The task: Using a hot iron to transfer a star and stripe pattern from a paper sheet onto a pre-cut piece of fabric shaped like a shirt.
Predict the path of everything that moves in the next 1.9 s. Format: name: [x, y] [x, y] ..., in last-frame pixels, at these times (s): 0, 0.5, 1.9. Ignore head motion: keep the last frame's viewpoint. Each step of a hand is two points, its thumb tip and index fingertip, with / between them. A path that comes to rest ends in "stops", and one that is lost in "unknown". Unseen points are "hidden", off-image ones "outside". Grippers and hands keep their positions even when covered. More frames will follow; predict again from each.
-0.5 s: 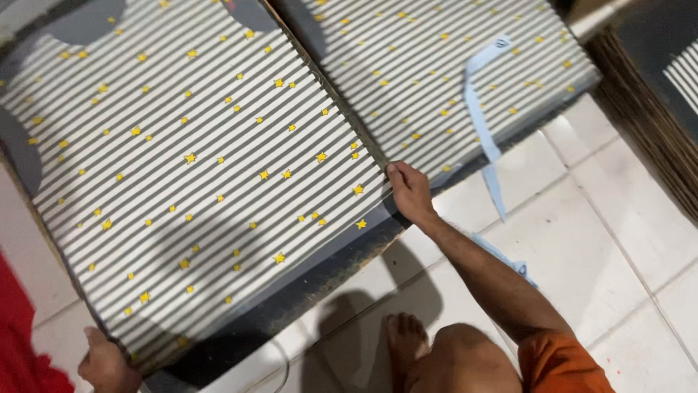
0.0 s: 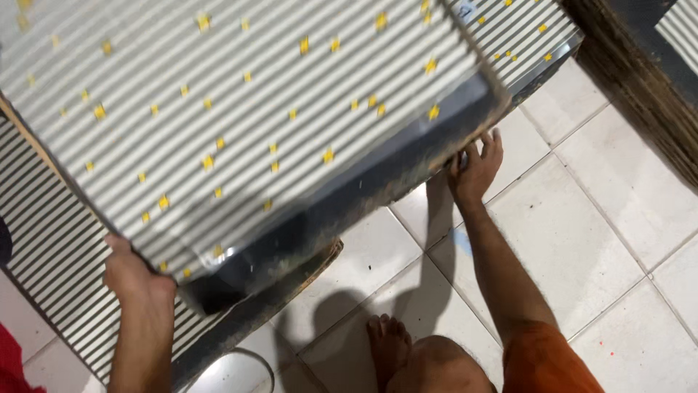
board with star-and-stripe shirt fabric: [251, 126] [210, 99] [401, 68]
light blue fabric strip marked B: [467, 12] [409, 156] hidden
left hand: [115, 231]/[127, 232] [105, 190]/[132, 176] [301, 146]/[313, 156]
right hand: [461, 151]/[463, 143] [448, 179]/[440, 178] [464, 159]/[468, 146]

